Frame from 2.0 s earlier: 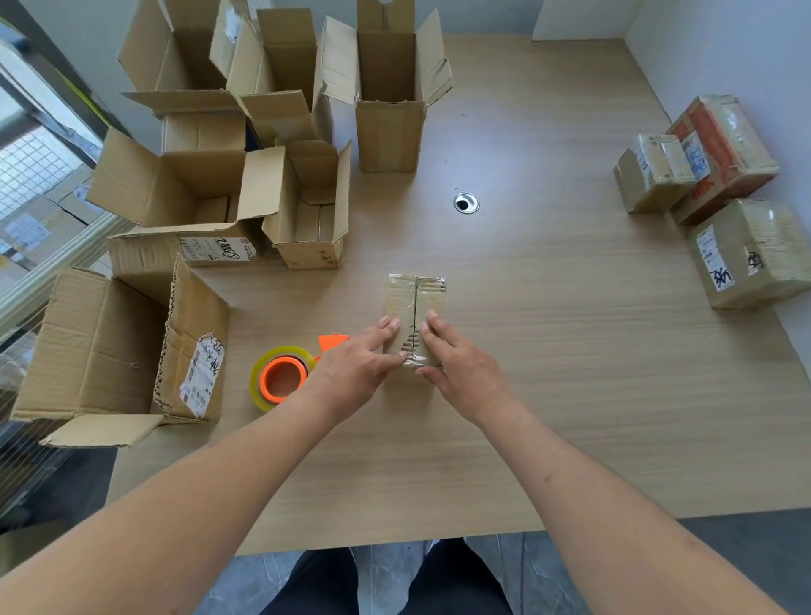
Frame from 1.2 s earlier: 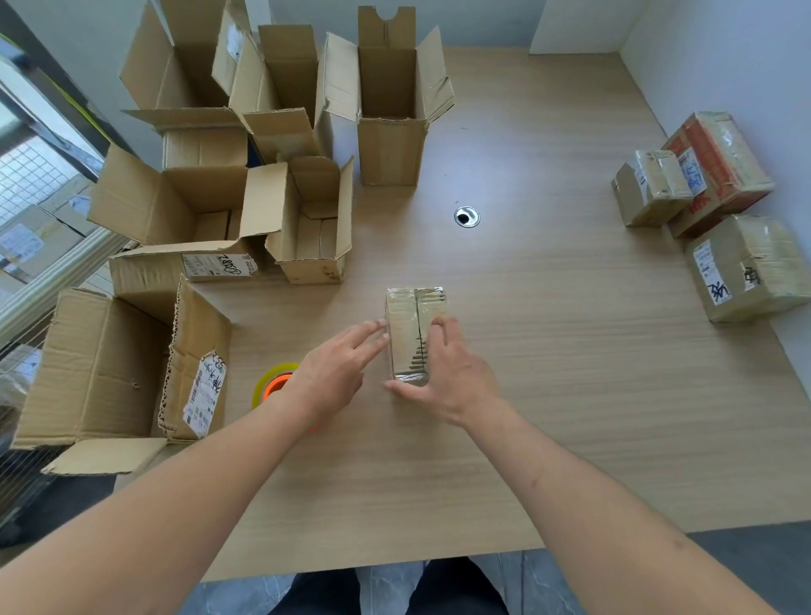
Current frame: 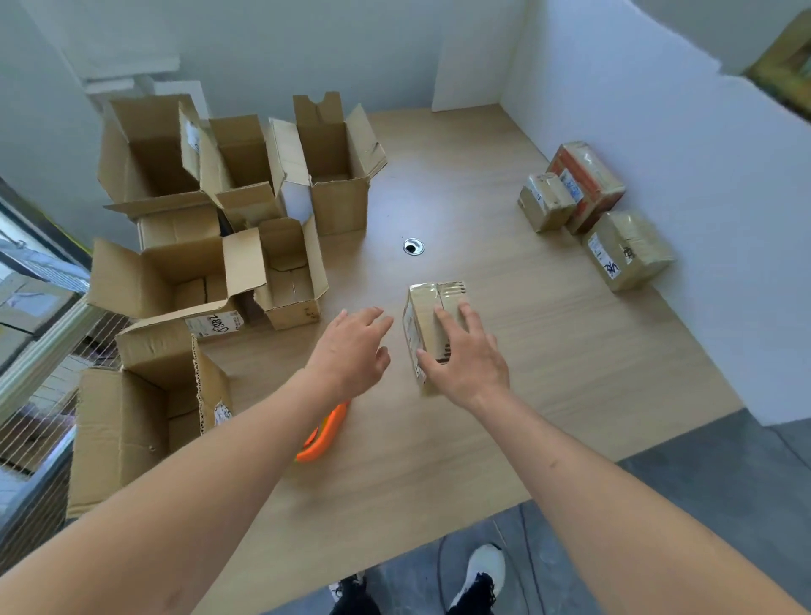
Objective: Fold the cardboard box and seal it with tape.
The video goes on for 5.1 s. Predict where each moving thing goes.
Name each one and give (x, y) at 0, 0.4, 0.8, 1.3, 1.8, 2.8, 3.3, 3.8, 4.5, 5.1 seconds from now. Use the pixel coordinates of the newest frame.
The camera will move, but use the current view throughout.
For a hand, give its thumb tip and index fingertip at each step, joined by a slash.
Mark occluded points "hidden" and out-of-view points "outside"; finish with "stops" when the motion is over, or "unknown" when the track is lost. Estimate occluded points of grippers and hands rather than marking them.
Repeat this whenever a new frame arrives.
small taped cardboard box: (435, 332) (538, 337) (706, 370) (723, 340) (694, 313) (669, 302) stops
left hand: (383, 348)/(388, 317) (502, 343)/(502, 310) (690, 382)/(679, 343) (724, 338)/(708, 311) (708, 311)/(690, 294) (676, 305)/(660, 290) (712, 289)/(679, 271) (712, 338)/(651, 292) (231, 529)/(182, 483) (165, 451)/(143, 433)
right hand: (419, 349)/(439, 305) (540, 356)/(563, 312) (750, 398)/(762, 350) (760, 350)/(769, 318) (721, 320)/(724, 297) (697, 306)/(688, 290) (735, 284)/(704, 265) (743, 329)/(682, 285) (306, 478)/(300, 431) (226, 393)/(169, 353)

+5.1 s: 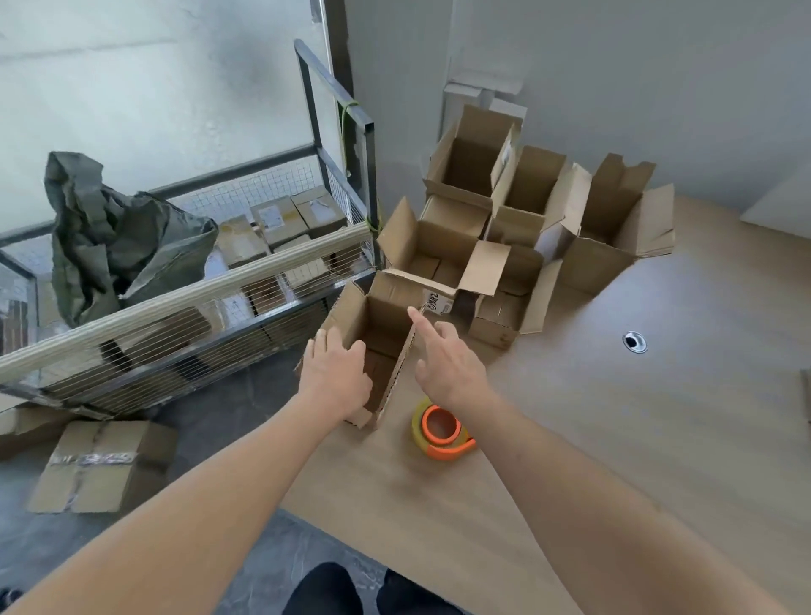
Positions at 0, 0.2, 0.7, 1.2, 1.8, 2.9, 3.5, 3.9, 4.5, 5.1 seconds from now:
oblong cardboard box with white label: (367, 349) (366, 352) (338, 371) (404, 355) (608, 429) (600, 447) (600, 445) (585, 445) (589, 444) (573, 452)
orange tape dispenser: (445, 430) (445, 430) (445, 430) (445, 430) (445, 430) (445, 430) (445, 430) (445, 430) (448, 418) (507, 373)
left hand: (366, 373)/(359, 350) (339, 373)/(339, 345) (279, 366)/(321, 304) (344, 331)/(394, 265) (558, 391)/(567, 367) (584, 468)/(558, 428) (578, 454)/(563, 362) (569, 446)/(564, 403) (459, 448)/(480, 393) (515, 408)/(546, 368)
right hand: (426, 364)/(412, 310) (418, 353)/(399, 330) (372, 387)/(362, 378) (431, 382)/(432, 369) (670, 469)/(666, 465) (652, 477)/(663, 452) (633, 476)/(677, 438) (619, 462)/(615, 423) (595, 455)/(590, 416) (572, 449)/(592, 417)

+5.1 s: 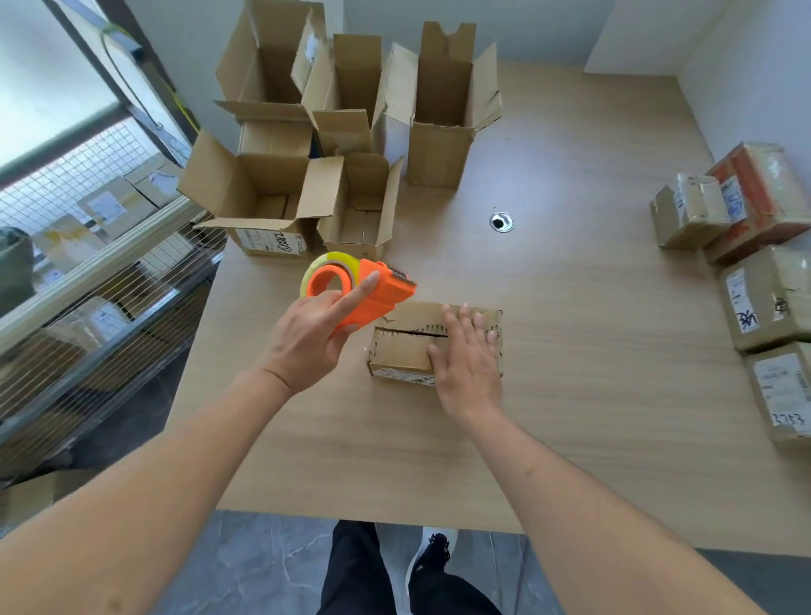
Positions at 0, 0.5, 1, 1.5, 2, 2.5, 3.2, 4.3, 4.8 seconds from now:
orange tape dispenser: (355, 289) (400, 323) (402, 320) (397, 320) (399, 320) (412, 310) (422, 303) (414, 319) (412, 320)
left hand: (357, 321)/(368, 268) (377, 341)/(434, 322) (401, 346)/(436, 319) (393, 339)/(431, 308) (393, 336)/(433, 304) (406, 309)/(447, 278) (418, 297)/(463, 260) (415, 316)/(461, 288) (411, 316)/(455, 293)
right hand: (436, 342)/(450, 305) (464, 334)/(461, 309) (457, 331)/(456, 333) (512, 327)/(513, 333) (511, 331)/(510, 335) (515, 318)/(513, 326) (514, 316)/(513, 322) (514, 318)/(507, 324) (508, 338)/(507, 343)

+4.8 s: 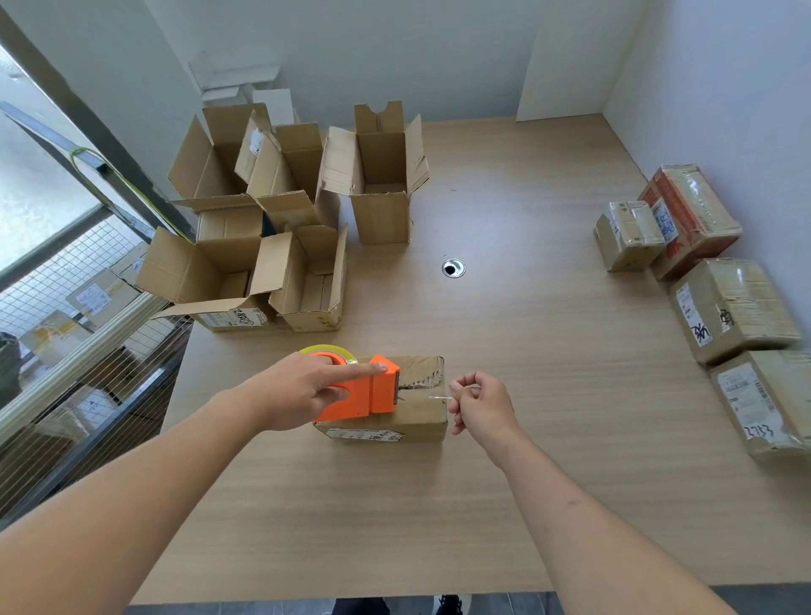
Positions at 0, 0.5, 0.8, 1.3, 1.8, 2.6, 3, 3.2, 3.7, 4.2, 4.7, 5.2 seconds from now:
oblong cardboard box with white label: (384, 402) (384, 402) (384, 402) (387, 401) (380, 400) (377, 395) (373, 393) (376, 394) (385, 392) (389, 392) (354, 372) (310, 392)
orange tape dispenser: (354, 384) (355, 383) (357, 385) (356, 388) (265, 404) (253, 392) (245, 398) (237, 402) (280, 405) (229, 419) (232, 382) (211, 384)
left hand: (347, 382)/(383, 355) (351, 381)/(387, 354) (352, 383)/(388, 353) (356, 386)/(391, 356) (262, 395)/(297, 364) (261, 378)/(289, 357) (252, 388)/(280, 365) (243, 390)/(273, 369) (284, 385)/(323, 376) (282, 420)/(292, 412) (229, 387)/(237, 339) (207, 417)/(217, 366)
right hand: (456, 387)/(455, 392) (450, 378)/(448, 382) (448, 379)/(458, 377) (420, 379)/(433, 371) (421, 379)/(433, 375) (334, 377)/(413, 366) (312, 380)/(411, 365) (312, 381)/(410, 365) (315, 386)/(409, 366) (314, 385)/(410, 365) (311, 425)/(330, 346) (298, 396)/(291, 362)

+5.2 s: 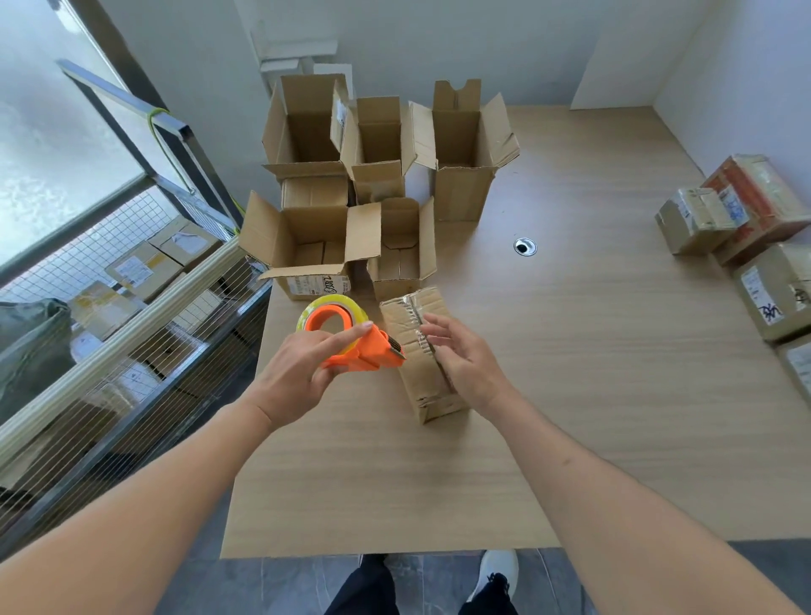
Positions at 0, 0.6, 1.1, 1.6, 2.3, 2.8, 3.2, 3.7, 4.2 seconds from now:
orange tape dispenser: (351, 339) (402, 394) (367, 431) (361, 419) (372, 407) (368, 415) (339, 438) (392, 424) (341, 426)
left hand: (344, 372)/(362, 320) (398, 399)/(412, 344) (380, 436)/(378, 379) (377, 419)/(376, 373) (387, 404)/(388, 361) (381, 412)/(379, 371) (356, 433)/(355, 394) (399, 405)/(389, 392) (407, 409)/(400, 390)
right hand: (433, 353)/(421, 321) (445, 368)/(444, 361) (500, 382)/(501, 377) (487, 382)/(486, 377) (462, 403)/(463, 393) (428, 406)/(430, 396) (426, 405)/(429, 398) (411, 404)/(429, 391) (418, 402)/(421, 386)

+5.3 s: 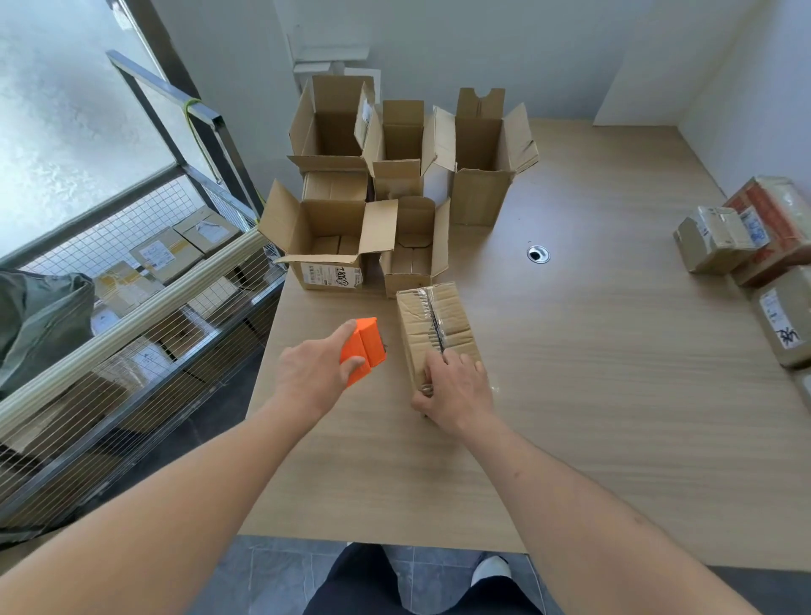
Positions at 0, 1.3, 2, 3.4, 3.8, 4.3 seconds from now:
oblong cardboard box with white label: (438, 345) (433, 329) stops
orange tape dispenser: (356, 351) (332, 321) (363, 352) stops
left hand: (363, 351)/(354, 317) (328, 349)/(342, 300) (357, 360)/(384, 313) (356, 351)/(389, 317) stops
right hand: (416, 395)/(431, 374) (437, 362)/(418, 343) (424, 342)/(421, 345) (461, 369)/(458, 373) (459, 371)/(460, 373) (459, 373)/(481, 347)

